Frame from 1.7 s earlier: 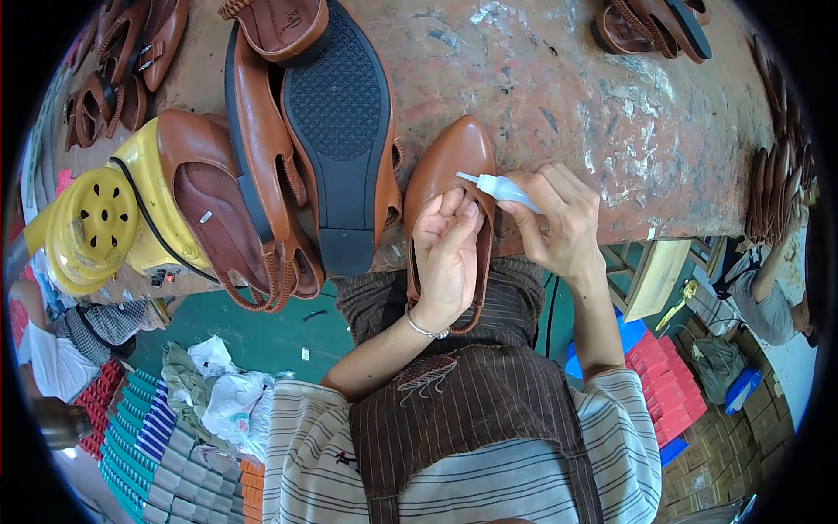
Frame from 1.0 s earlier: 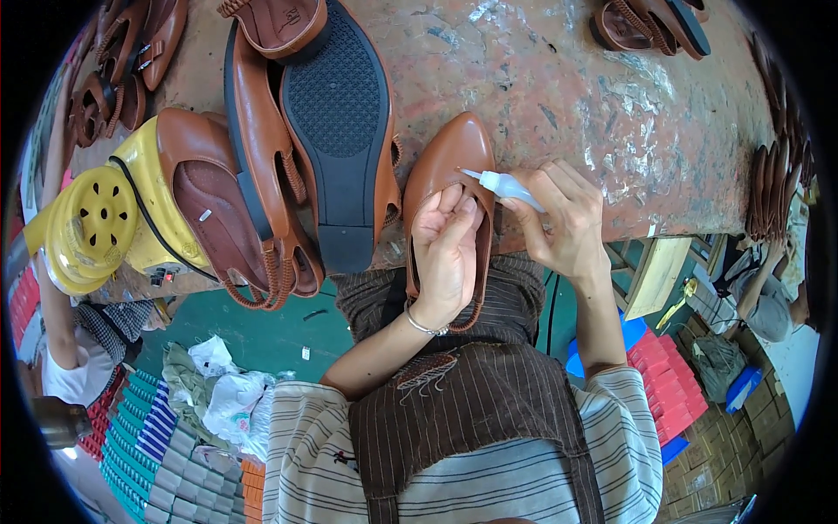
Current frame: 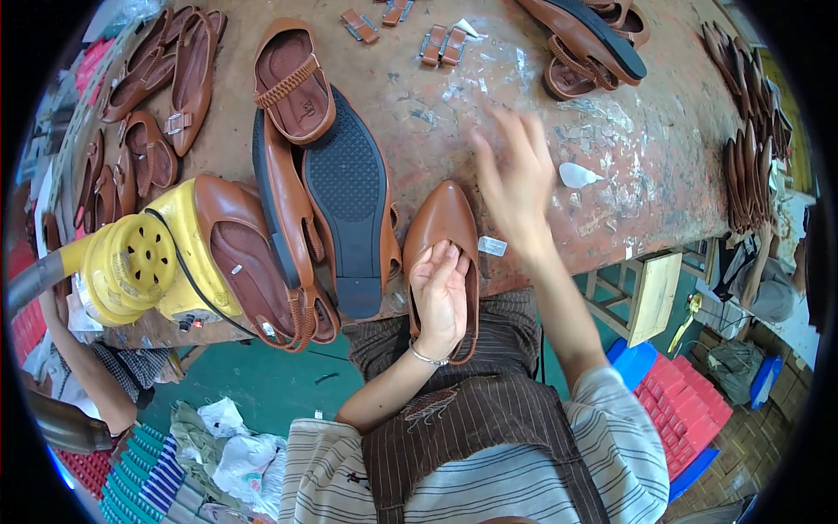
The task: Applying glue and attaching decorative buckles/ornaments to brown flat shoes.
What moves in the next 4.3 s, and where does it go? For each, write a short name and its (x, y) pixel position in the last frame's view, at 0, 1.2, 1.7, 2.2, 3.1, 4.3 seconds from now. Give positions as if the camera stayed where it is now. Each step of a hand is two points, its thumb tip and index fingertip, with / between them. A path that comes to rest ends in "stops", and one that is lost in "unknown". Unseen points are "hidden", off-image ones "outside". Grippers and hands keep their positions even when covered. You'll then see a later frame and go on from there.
brown pointed slingback shoe: (443, 249) (443, 250) (443, 251) (442, 253) (547, 343) (140, 93)
brown bow with silver buckle: (433, 46) (451, 224) (450, 222) (452, 224) (575, 302) hidden
left hand: (449, 250)/(447, 248) (440, 240)/(456, 226) (440, 239)/(454, 225) (450, 226)/(454, 212) (561, 302)/(572, 286) (258, 80)/(256, 86)
right hand: (481, 139)/(494, 110) (476, 222)/(474, 218) (476, 219)/(475, 215) (474, 225)/(477, 218) (506, 224)/(505, 217) (484, 223)/(482, 222)

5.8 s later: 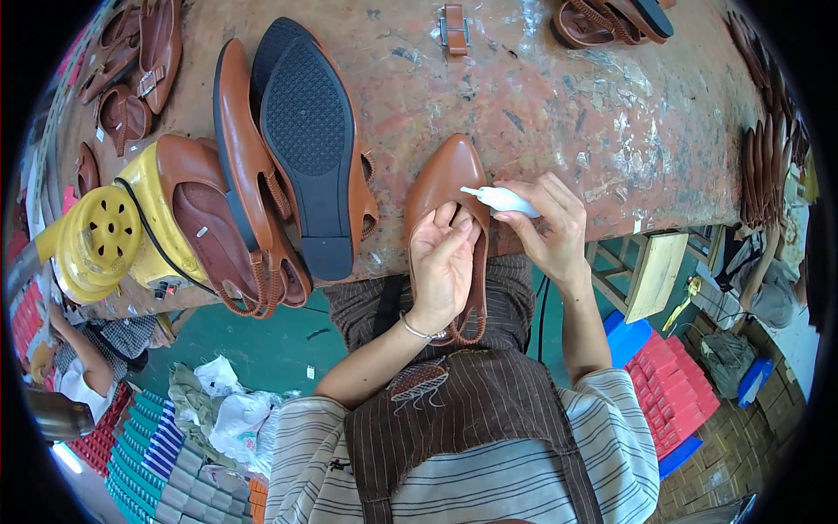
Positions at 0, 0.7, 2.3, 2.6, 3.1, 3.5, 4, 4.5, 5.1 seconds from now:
small white glue bottle: (505, 200) (499, 200) (603, 139) stops
brown pointed slingback shoe: (448, 214) (449, 215) (449, 215) (448, 214) (448, 213) (450, 217) (450, 223) (497, 271) (81, 71)
brown bow with silver buckle: (454, 30) (454, 30) (454, 30) (454, 30) (490, 147) (452, 184) (452, 188) (513, 261) hidden
left hand: (468, 218)/(459, 207) (467, 221)/(462, 196) (465, 218)/(456, 209) (463, 221)/(452, 217) (453, 221)/(451, 215) (456, 208)/(462, 196) (457, 196)/(467, 184) (496, 252)/(506, 244) unknown
right hand: (496, 213)/(506, 188) (493, 211)/(509, 196) (598, 156)/(622, 145) (509, 118)/(541, 93) (516, 135)/(503, 133) (481, 175)/(474, 178) (480, 176)/(483, 174) (533, 179)/(532, 180) (685, 143)/(687, 132)

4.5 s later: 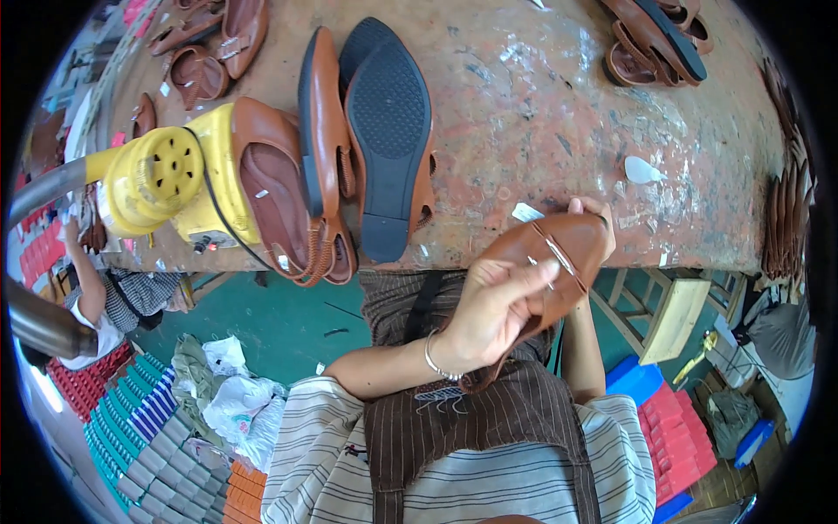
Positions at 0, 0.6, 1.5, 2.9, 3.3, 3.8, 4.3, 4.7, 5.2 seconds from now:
brown pointed slingback shoe: (537, 278) (163, 18) (185, 60) (168, 42) (168, 42) (168, 42) (168, 42) (168, 42) hidden
brown pointed slingback shoe: (661, 33) (661, 33) (661, 33) outside (247, 115) (183, 151) (505, 220) (491, 219) (488, 216)
bunch of nested brown shoes: (644, 55) (644, 55) outside outside outside (333, 72) (318, 69) stops
left hand: (544, 251)/(553, 245) (125, 20)/(134, 5) (153, 39)/(165, 33) (671, 1)/outside (254, 108)/(239, 79) (181, 140)/(156, 118) (520, 314)/(524, 265) (506, 251)/(484, 205) (514, 230)/(495, 218)
right hand: (577, 201)/(576, 202) (713, 178)/(716, 169) outside outside outside outside (525, 237)/(530, 198) (522, 233)/(545, 195) (628, 177)/(651, 170)

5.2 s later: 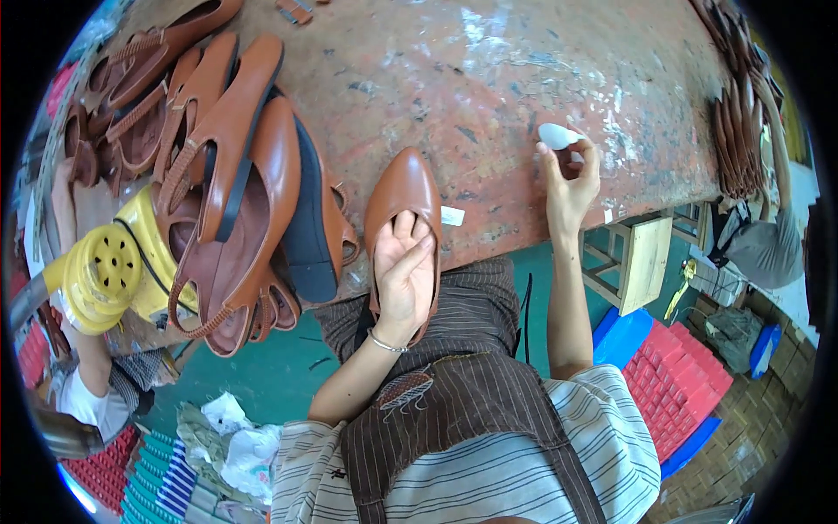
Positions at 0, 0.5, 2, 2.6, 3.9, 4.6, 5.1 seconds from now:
small white glue bottle: (558, 136) (481, 201) (452, 207) (463, 210) (567, 126) stops
brown bow with silver buckle: (293, 10) (293, 10) (293, 10) (293, 10) (293, 10) (419, 195) (414, 199)
left hand: (430, 237)/(408, 231) (420, 236)/(414, 216) (430, 236)/(426, 216) (431, 232)/(423, 214) (420, 226)/(413, 242) (406, 215)/(421, 211) (406, 219)/(422, 206)
right hand: (544, 145)/(568, 131) (471, 213)/(474, 189) (453, 220)/(468, 207) (466, 224)/(477, 209) (313, 26)/(312, 4) (432, 189)/(425, 176) (428, 199)/(422, 180)

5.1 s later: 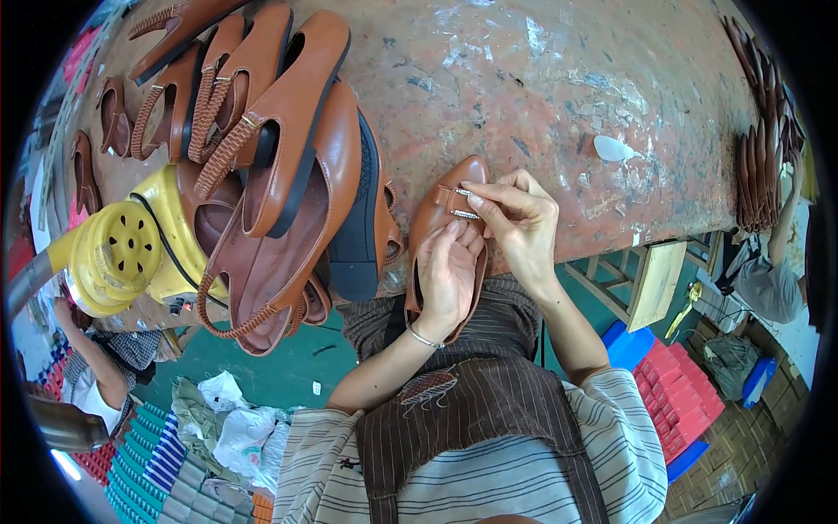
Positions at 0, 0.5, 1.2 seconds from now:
right hand: (474, 203)/(471, 183) (478, 199)/(505, 153) (634, 184)/(625, 176)

